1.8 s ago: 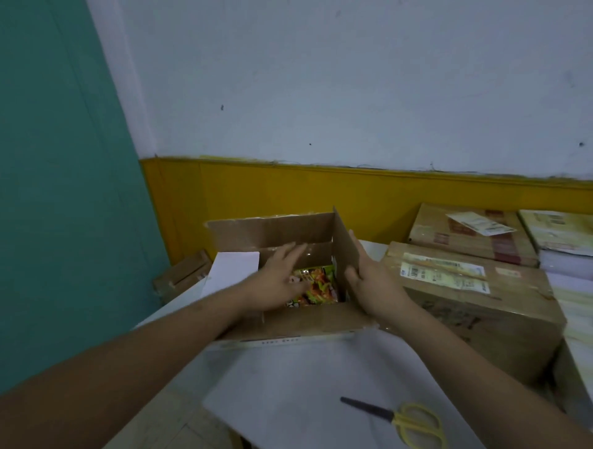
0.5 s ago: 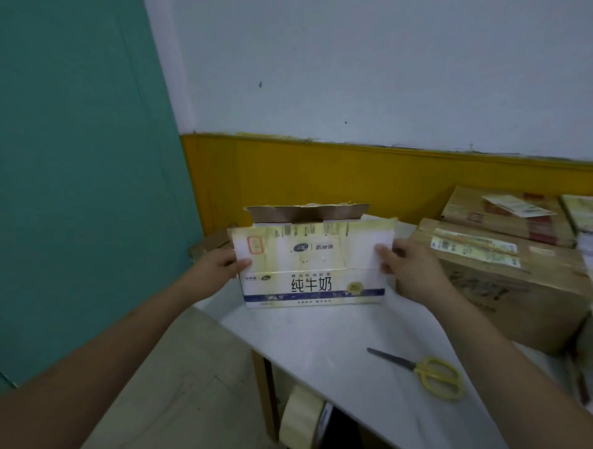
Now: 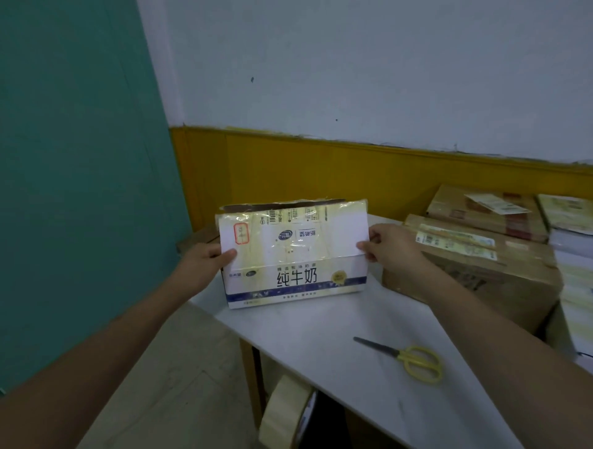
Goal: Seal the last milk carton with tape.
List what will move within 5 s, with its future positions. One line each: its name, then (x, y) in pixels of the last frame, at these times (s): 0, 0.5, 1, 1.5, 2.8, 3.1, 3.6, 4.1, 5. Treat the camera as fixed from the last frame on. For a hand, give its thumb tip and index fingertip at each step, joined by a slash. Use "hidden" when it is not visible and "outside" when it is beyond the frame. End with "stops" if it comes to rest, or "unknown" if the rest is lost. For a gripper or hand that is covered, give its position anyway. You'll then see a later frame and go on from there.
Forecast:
white and yellow milk carton: (294, 255) (297, 251) (301, 249) (301, 253) (298, 253) (298, 253) (298, 253) (298, 253) (305, 247)
roll of clear packing tape: (287, 414) (287, 414) (287, 414) (287, 414) (282, 432) (328, 423) (392, 362) (397, 367) (431, 354)
left hand: (235, 249)/(238, 261) (240, 247)/(238, 241) (315, 264)/(309, 260) (315, 295)/(308, 275) (306, 359)/(312, 376) (350, 353)/(360, 364) (415, 305)/(394, 285) (410, 286)/(414, 286) (343, 263)/(320, 256)
right hand: (359, 242)/(365, 246) (358, 252)/(361, 247) (352, 334)/(343, 270) (360, 336)/(351, 326) (312, 352)/(296, 349) (352, 326)/(334, 342) (409, 291)/(389, 275) (415, 304)/(390, 299) (463, 268)/(438, 270)

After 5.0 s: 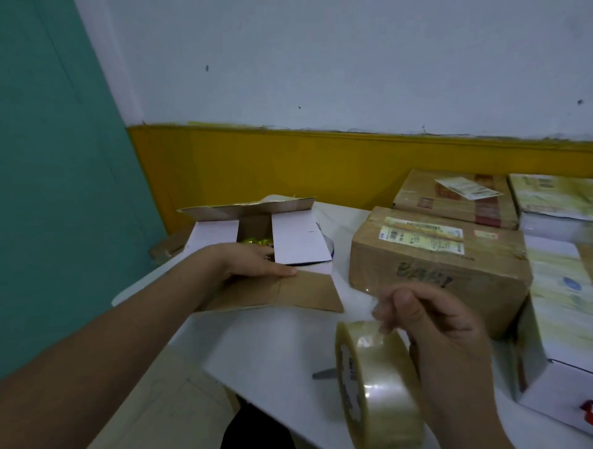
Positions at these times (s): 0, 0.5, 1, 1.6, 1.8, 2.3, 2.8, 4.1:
white and yellow milk carton: (259, 255) (258, 263) (254, 269) (251, 271) (251, 272) (248, 272) (250, 270) (250, 276)
roll of clear packing tape: (378, 387) (378, 358) (363, 354) (346, 350) (336, 324) (340, 323) stops
yellow-handled scissors: (326, 375) (326, 375) (326, 375) (326, 375) (326, 375) (326, 375) (326, 375) (362, 388)
left hand: (300, 270)/(281, 261) (339, 302)/(338, 231) (320, 329)/(315, 256) (314, 289)/(302, 273) (305, 280)/(301, 276) (300, 271)/(298, 248) (319, 270)/(314, 265) (291, 276)/(299, 285)
right hand: (399, 292)/(378, 290) (401, 272)/(387, 270) (367, 267)/(353, 273) (321, 256)/(315, 264) (311, 240)/(306, 247) (317, 248)/(313, 251) (323, 249)/(315, 230) (375, 368)/(376, 370)

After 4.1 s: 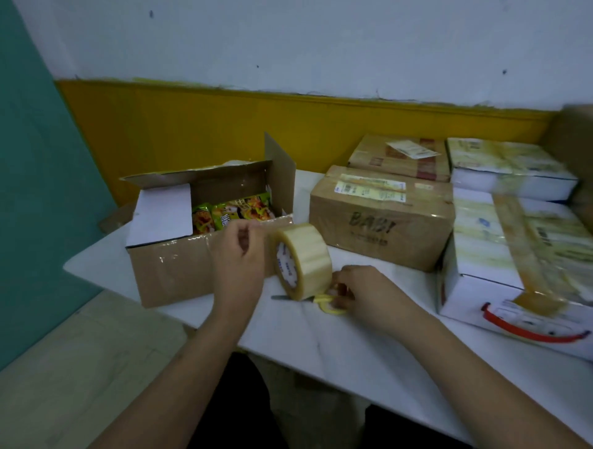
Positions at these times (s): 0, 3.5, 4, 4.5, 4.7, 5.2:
roll of clear packing tape: (301, 261) hidden (297, 273) (275, 301) (264, 309) (255, 323)
yellow-handled scissors: (317, 300) hidden hidden (358, 277) (361, 278) (366, 281)

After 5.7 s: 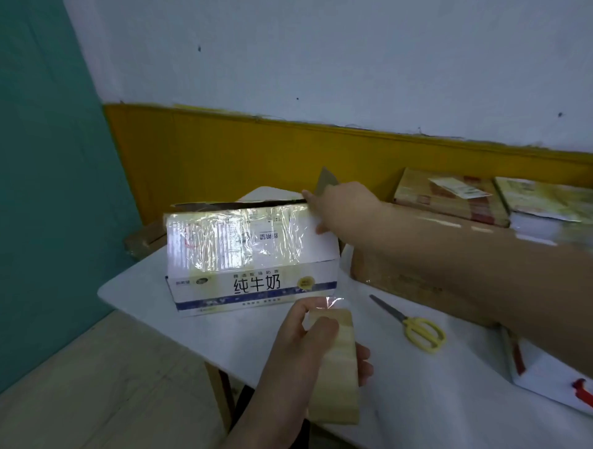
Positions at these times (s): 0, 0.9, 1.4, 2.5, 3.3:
roll of clear packing tape: (332, 366) (332, 317) (340, 320) (336, 310) (336, 312)
left hand: (337, 322)/(344, 309) (335, 269)/(316, 251) (345, 272)/(324, 267) (338, 262)/(351, 273) (339, 269)/(353, 279)
right hand: (319, 219)/(303, 179) (335, 240)/(328, 247) (350, 239)/(337, 241) (335, 254)/(328, 256) (412, 333)/(427, 334)

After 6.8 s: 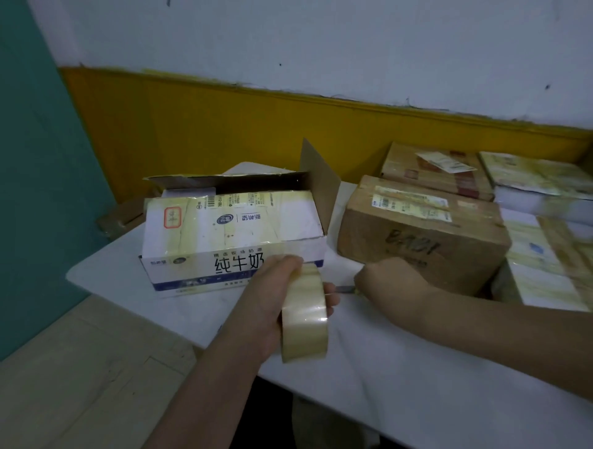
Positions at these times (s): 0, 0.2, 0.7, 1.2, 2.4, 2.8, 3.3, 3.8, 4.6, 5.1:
white and yellow milk carton: (236, 230) (236, 230) (236, 230) (236, 230) (236, 230) (236, 230) (243, 231) (244, 230) (254, 234) (237, 232)
roll of clear packing tape: (304, 313) (300, 316) (292, 320) (281, 321) (203, 389) (209, 379) stops
left hand: (310, 260)/(309, 263) (311, 262)/(310, 266) (305, 265)/(308, 266) (289, 272)/(295, 276) (217, 317)/(183, 288) (186, 273)/(171, 259) (279, 215)/(255, 191) (304, 207)/(298, 235) (318, 216)/(308, 232) (224, 160)/(215, 139)
right hand: (377, 282)/(373, 292) (356, 239)/(335, 230) (301, 269)/(301, 226) (321, 283)/(311, 266) (217, 310)/(243, 290) (290, 248)/(295, 224) (318, 192)/(350, 162) (314, 154)/(318, 174) (326, 169)/(332, 188) (272, 223)/(268, 217)

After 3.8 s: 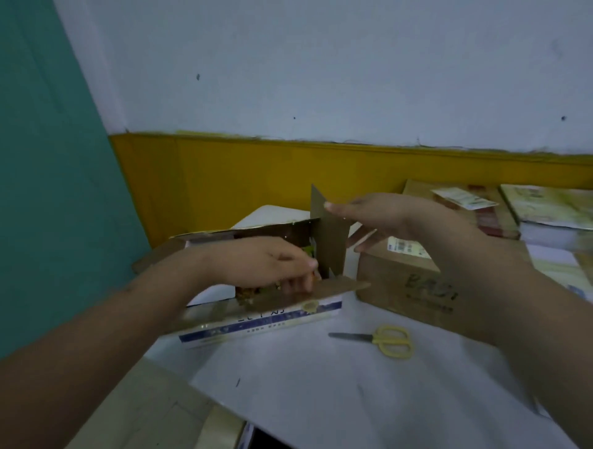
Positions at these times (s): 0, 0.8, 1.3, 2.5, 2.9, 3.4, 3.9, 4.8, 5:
roll of clear packing tape: (225, 432) (225, 432) (225, 432) (225, 432) outside (152, 376) (243, 227) (265, 231) (264, 230)
left hand: (315, 260)/(311, 287) (333, 262)/(324, 278) (244, 210)/(236, 191) (154, 350)/(137, 361) (232, 397)/(241, 397) (214, 358)/(205, 351) (284, 187)/(275, 199) (260, 227)/(260, 209) (260, 227)/(259, 212)
right hand: (323, 206)/(330, 222) (338, 216)/(345, 234) (287, 274)/(284, 265) (255, 289)/(253, 287) (245, 350)/(248, 361) (238, 328)/(240, 333) (314, 193)/(316, 206) (331, 247)/(338, 252) (329, 253)/(331, 257)

